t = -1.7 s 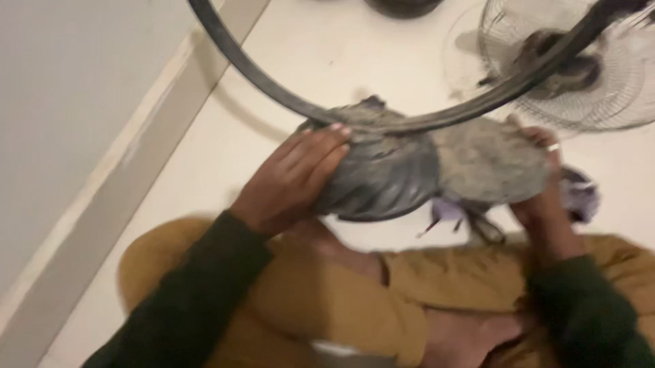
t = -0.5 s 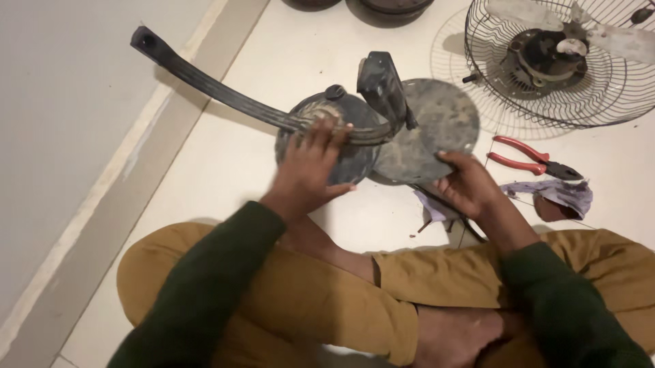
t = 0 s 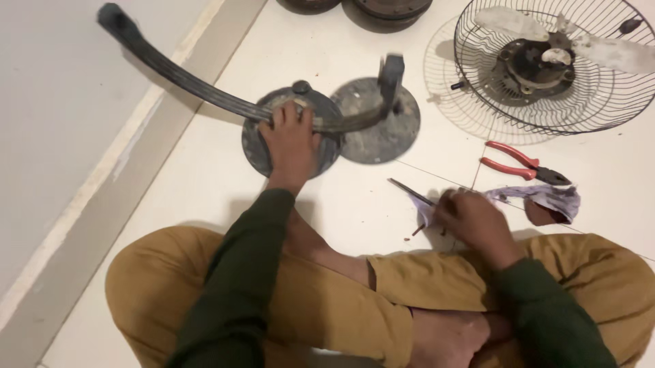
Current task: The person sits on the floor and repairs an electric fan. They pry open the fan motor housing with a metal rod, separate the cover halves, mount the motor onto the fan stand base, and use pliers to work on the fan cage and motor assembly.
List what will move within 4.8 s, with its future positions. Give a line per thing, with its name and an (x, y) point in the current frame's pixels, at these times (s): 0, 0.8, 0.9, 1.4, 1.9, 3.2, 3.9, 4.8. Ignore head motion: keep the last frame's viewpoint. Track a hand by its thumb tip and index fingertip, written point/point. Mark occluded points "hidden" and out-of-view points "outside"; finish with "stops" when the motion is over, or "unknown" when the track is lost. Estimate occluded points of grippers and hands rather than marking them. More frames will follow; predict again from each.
black fan stand base with curved bracket: (293, 129) (309, 131) (323, 136) (334, 144) (306, 151) stops
brown sandpaper piece: (542, 212) (542, 212) (542, 212) (542, 212) (541, 212) (518, 200) hidden (397, 120)
purple cloth rag: (537, 196) (537, 196) (537, 196) (537, 196) (537, 196) (534, 182) (432, 197) (432, 203)
black metal scissors: (430, 201) (429, 222) (429, 222) (418, 218) (430, 224) stops
left hand: (323, 135)/(311, 103) (353, 130)/(348, 111) (369, 131)/(363, 112) (362, 148)/(354, 124) (333, 156)/(333, 121) (365, 162)/(361, 136) (358, 162)/(354, 132) (355, 163)/(350, 127)
right hand: (435, 208)/(444, 202) (442, 230)/(446, 216) (439, 230)/(445, 218) (430, 230)/(432, 221) (559, 199)/(570, 191) (525, 202)/(533, 204) (434, 160)/(439, 154) (393, 129)/(385, 120)

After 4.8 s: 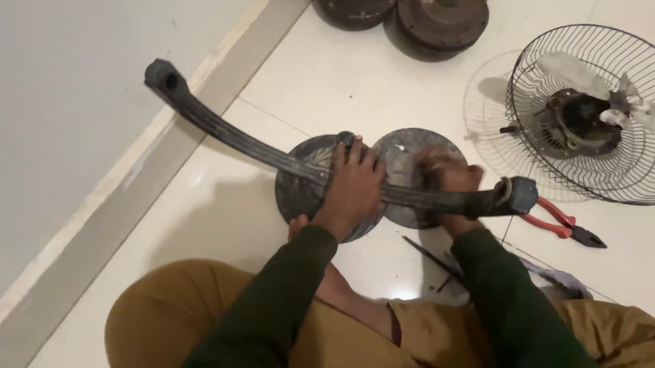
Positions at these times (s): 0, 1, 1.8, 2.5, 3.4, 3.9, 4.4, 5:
brown sandpaper piece: (432, 164) (404, 189) (445, 161) (442, 173) (442, 190) (432, 140) (412, 143) (408, 169)
right hand: (425, 170)/(417, 159) (409, 201)/(400, 176) (433, 175)/(433, 151) (428, 219)/(413, 192) (434, 176)/(434, 165) (419, 140)/(416, 139) (408, 161)/(406, 147) (405, 169)/(408, 166)

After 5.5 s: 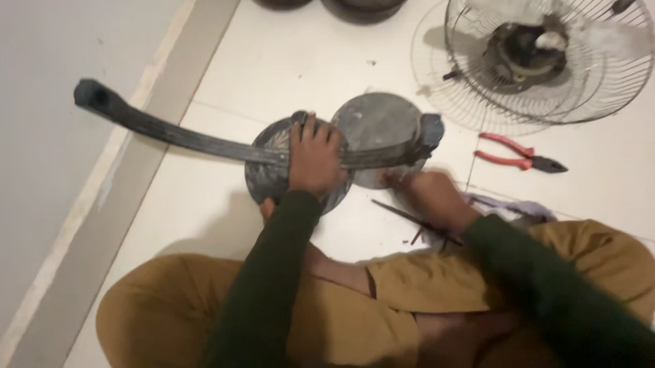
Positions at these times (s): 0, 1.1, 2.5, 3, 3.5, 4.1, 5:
brown sandpaper piece: (391, 179) (462, 190) (434, 218) (429, 214) (449, 197) (399, 169) (393, 111)
left hand: (343, 168)/(337, 132) (442, 216)/(440, 181) (419, 199)/(437, 202) (407, 193)/(413, 206) (417, 205)/(413, 196) (358, 163)/(340, 141) (365, 167)/(345, 136)
right hand: (407, 185)/(412, 183) (481, 200)/(475, 193) (456, 208)/(443, 207) (421, 227)/(417, 216) (456, 200)/(448, 193) (401, 174)/(402, 171) (386, 116)/(386, 105)

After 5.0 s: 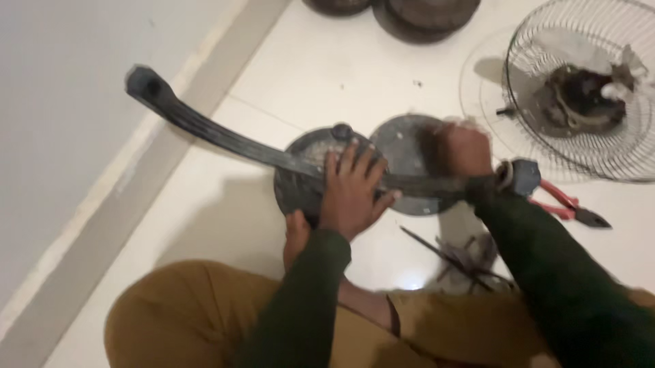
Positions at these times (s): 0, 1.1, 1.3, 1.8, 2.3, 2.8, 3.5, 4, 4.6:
brown sandpaper piece: (434, 138) (430, 207) (439, 163) (466, 206) (440, 212) (440, 197) (440, 175) (423, 161) (428, 143)
right hand: (426, 143)/(426, 131) (431, 196)/(427, 176) (437, 191)/(436, 174) (444, 205)/(441, 195) (437, 225)/(437, 220) (443, 223)/(433, 213) (448, 175)/(443, 163) (425, 155)/(421, 143) (428, 150)/(425, 130)

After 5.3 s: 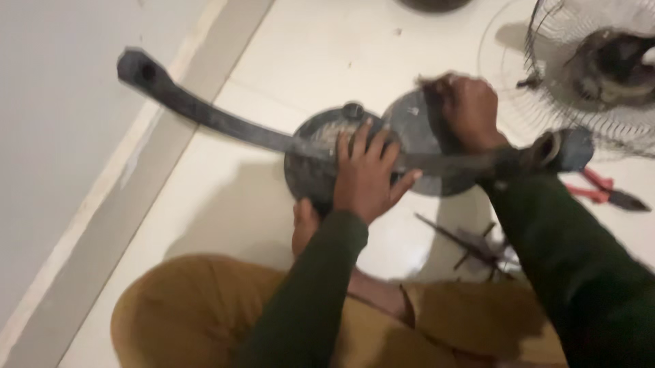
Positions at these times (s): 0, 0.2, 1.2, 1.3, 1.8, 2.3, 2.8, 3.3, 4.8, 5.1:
black fan stand base with curved bracket: (342, 159) (341, 160) (347, 161) (363, 165) (391, 186) (389, 180) (389, 181) (392, 182) (405, 193) (406, 193)
brown sandpaper piece: (431, 85) (416, 80) (468, 220) (519, 214) (505, 207) (519, 206) (518, 222) stops
left hand: (419, 174)/(396, 143) (417, 174)/(395, 145) (420, 168)/(397, 140) (442, 165)/(416, 142) (334, 152)/(343, 138) (369, 183)/(371, 169) (372, 172)/(369, 167) (372, 175)/(371, 172) (373, 182)/(385, 181) (379, 185)/(385, 181)
right hand: (423, 113)/(414, 102) (414, 114)/(402, 100) (485, 247)/(482, 236) (523, 224)/(530, 216) (498, 224)/(505, 213) (460, 229)/(461, 219) (435, 244)/(432, 229) (445, 238)/(442, 224) (452, 246)/(450, 234) (450, 245)/(448, 236)

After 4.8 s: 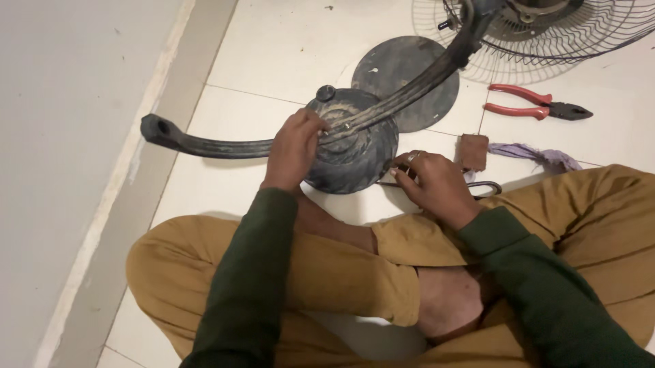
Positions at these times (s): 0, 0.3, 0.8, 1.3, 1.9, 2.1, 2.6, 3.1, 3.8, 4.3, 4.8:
black fan stand base with curved bracket: (346, 136) (347, 136) (346, 136) (344, 141) (346, 141) (347, 141) (338, 140) (319, 147) (310, 150) (347, 151) (344, 128)
round gray base cover plate: (405, 84) (405, 84) (405, 84) (405, 84) (405, 84) (405, 84) (405, 84) (405, 84) (397, 106) (445, 90) (443, 83)
left hand: (317, 132)/(326, 129) (323, 134)/(327, 129) (326, 135)/(328, 122) (330, 128)/(322, 123) (333, 133)/(324, 129) (331, 140)/(328, 131) (228, 172)/(199, 169) (136, 174)/(182, 149) (97, 126)/(160, 118) (170, 105)/(194, 119) (216, 126)/(229, 137)
right hand: (394, 172)/(393, 164) (394, 174)/(393, 167) (394, 174)/(394, 168) (394, 176)/(396, 168) (394, 176)/(392, 171) (395, 176)/(394, 170) (458, 40)/(469, 11) (459, 32)/(446, 36) (424, 59)/(430, 56) outside (363, 151)/(358, 141)

